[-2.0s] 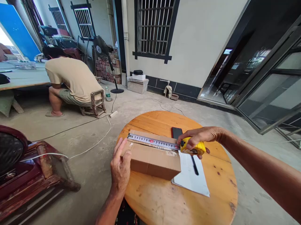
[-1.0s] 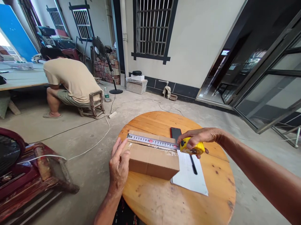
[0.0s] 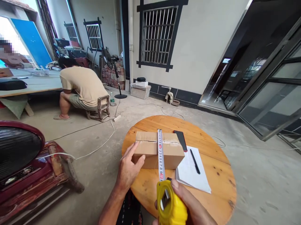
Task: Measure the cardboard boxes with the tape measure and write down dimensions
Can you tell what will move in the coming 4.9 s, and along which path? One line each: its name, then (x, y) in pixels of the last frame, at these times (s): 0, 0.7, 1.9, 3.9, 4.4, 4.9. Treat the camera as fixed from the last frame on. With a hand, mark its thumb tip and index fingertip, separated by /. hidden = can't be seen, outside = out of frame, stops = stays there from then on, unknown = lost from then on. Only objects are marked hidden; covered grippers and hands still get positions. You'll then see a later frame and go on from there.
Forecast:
brown cardboard box: (158, 150) (156, 150) (154, 148) (153, 143) stops
yellow tape measure: (170, 203) hidden (168, 195) hidden (152, 143) (151, 137)
left hand: (142, 155)/(138, 142) (141, 154)/(137, 141) (139, 159)/(137, 150) (132, 158)/(131, 154) (142, 153)/(139, 141) (143, 149)/(142, 142)

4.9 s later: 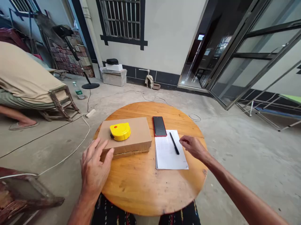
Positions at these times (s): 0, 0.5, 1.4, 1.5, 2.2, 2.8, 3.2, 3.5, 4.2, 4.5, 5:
black pen: (174, 143) (184, 141) (225, 147) (224, 145) (195, 142) (190, 143) stops
left hand: (112, 149)/(109, 141) (174, 169)/(179, 163) (178, 158)/(178, 159) (178, 158)/(178, 157) (177, 158)/(177, 154) stops
right hand: (181, 140)/(180, 144) (183, 147)/(178, 141) (217, 151)/(214, 149) (219, 149)/(213, 144) (186, 143)/(184, 146) (181, 145)/(180, 148) stops

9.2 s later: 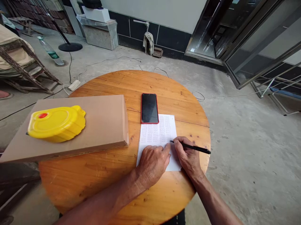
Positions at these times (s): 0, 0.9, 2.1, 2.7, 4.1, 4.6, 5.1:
black pen: (190, 147) (192, 146) (198, 148) (188, 144) (172, 139) stops
left hand: (167, 154)/(169, 145) (167, 155)/(170, 145) (167, 155)/(169, 147) (150, 173)/(152, 172) (142, 178)/(146, 181) (143, 178)/(143, 183) (145, 185)/(148, 177)
right hand: (177, 141)/(174, 144) (178, 140)/(175, 143) (187, 137)/(185, 133) (186, 140)/(181, 133) unknown

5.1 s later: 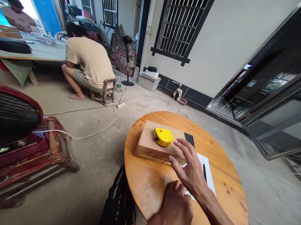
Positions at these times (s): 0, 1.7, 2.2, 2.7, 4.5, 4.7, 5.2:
brown cardboard box: (160, 144) (160, 144) (160, 144) (163, 144) (169, 175) (166, 172) (165, 174)
yellow tape measure: (163, 136) outside outside outside hidden (244, 193) (240, 190)
left hand: (193, 208)/(192, 204) (167, 210)/(158, 217) (156, 200)/(149, 211) (149, 139)/(142, 130) (141, 161)/(143, 144) stops

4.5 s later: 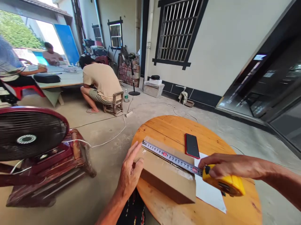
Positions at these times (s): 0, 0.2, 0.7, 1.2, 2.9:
brown cardboard box: (167, 171) (166, 169) (167, 170) (167, 166) (167, 152)
yellow tape measure: hidden (222, 178) (221, 177) (239, 213) hidden
left hand: (139, 158)/(141, 144) (140, 157)/(141, 145) (141, 157)/(141, 145) (145, 168)/(144, 151) (149, 162)/(139, 145)

